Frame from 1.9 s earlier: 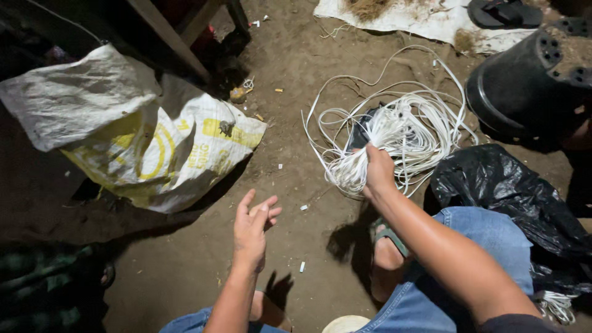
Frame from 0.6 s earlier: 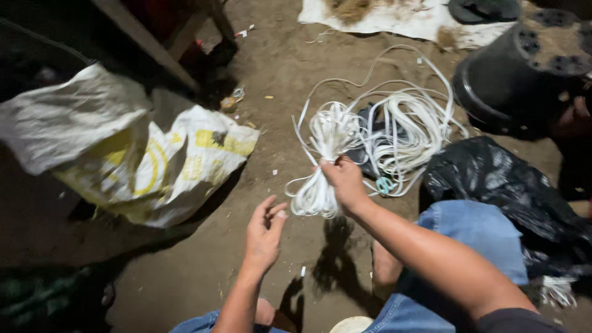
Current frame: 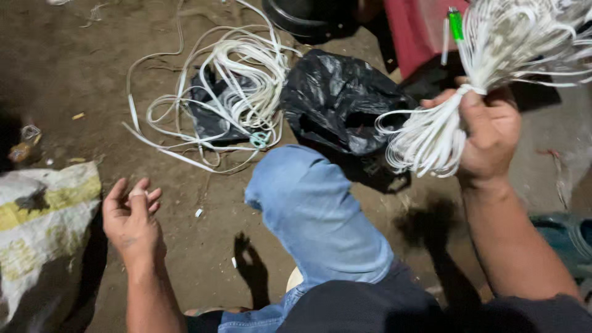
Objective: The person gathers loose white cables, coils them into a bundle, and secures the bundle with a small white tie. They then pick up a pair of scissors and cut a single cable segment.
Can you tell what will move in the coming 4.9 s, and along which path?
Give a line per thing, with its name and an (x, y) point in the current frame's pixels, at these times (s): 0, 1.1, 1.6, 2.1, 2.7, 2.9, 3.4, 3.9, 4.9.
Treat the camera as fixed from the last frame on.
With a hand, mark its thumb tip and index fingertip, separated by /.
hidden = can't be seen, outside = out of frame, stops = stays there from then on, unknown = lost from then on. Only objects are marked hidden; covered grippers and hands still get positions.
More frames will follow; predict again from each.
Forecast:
tied white cable bundle: (472, 91) (433, 172) (429, 179) hidden hidden hidden hidden hidden hidden
scissors with light blue handles: (259, 140) (259, 140) (259, 140) (259, 140) (253, 140) (252, 140) (278, 96) hidden hidden
long loose white flat cable: (245, 83) (245, 83) (245, 83) (245, 83) (245, 83) (245, 83) (245, 83) (245, 83) (225, 146)
left hand: (136, 190)/(124, 182) (130, 255)/(108, 248) (132, 257)/(100, 240) (137, 259)/(110, 231) (163, 260)/(145, 234) (169, 260)/(151, 232) (163, 258)/(148, 234) (164, 248)/(150, 226) (161, 247)/(145, 227)
right hand: (469, 99)/(452, 96) (390, 181)/(415, 174) (343, 193)/(343, 190) (279, 163)/(280, 166) (255, 151)/(258, 134) (260, 152)/(257, 137) (279, 106)/(277, 97) (259, 168)/(262, 166) (231, 149)/(224, 148)

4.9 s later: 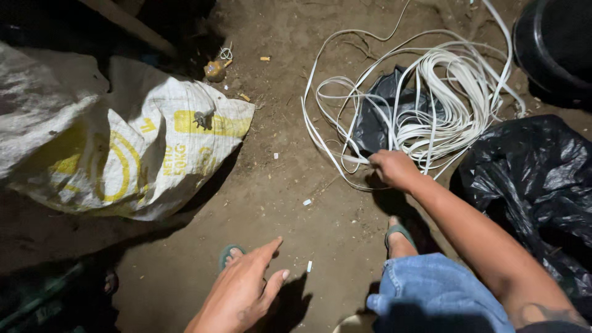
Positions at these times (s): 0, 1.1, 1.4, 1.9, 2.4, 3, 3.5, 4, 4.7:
scissors with light blue handles: hidden hidden hidden hidden hidden (344, 248) (374, 210) (348, 209) (333, 217)
long loose white flat cable: (372, 161) (295, 153) (342, 134) (419, 140) (282, 82) (278, 206) (344, 180) (303, 182) (261, 183)
left hand: (283, 274)/(276, 239) (147, 272)/(140, 257) (259, 268)/(213, 217) (329, 287)/(341, 281) (285, 226)/(295, 229) (199, 173)/(215, 161) (319, 212)/(334, 208) (306, 219)/(308, 214) (260, 204)/(261, 201)
right hand: (376, 169)/(370, 162) outside (368, 148)/(345, 138) (540, 3)/outside (454, 63)/outside (321, 259)/(326, 262) (331, 186)/(328, 189) (319, 179)/(320, 183) (321, 217)/(306, 206)

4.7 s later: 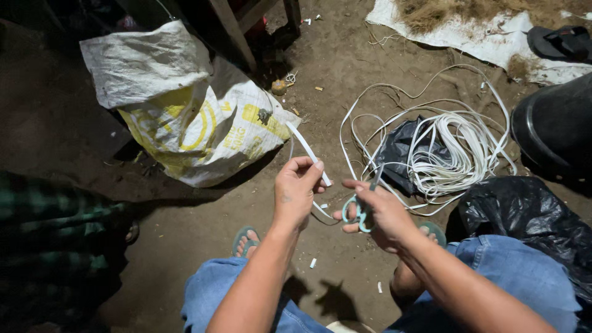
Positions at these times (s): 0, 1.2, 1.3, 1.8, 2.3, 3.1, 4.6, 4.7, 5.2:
scissors with light blue handles: (364, 202) (345, 233) (344, 232) (343, 228) stops
long loose white flat cable: (313, 159) (321, 164) (319, 162) (320, 165) (320, 164) (321, 166) (325, 170) stops
left hand: (320, 163)/(318, 164) (325, 166)/(326, 167) (322, 164)/(323, 165) (321, 167)/(323, 168) (322, 168)/(324, 170) (323, 169)/(324, 172) stops
right hand: (362, 189)/(347, 185) (343, 247)/(336, 226) (341, 246)/(335, 226) (338, 239)/(332, 221) (339, 236)/(331, 219) stops

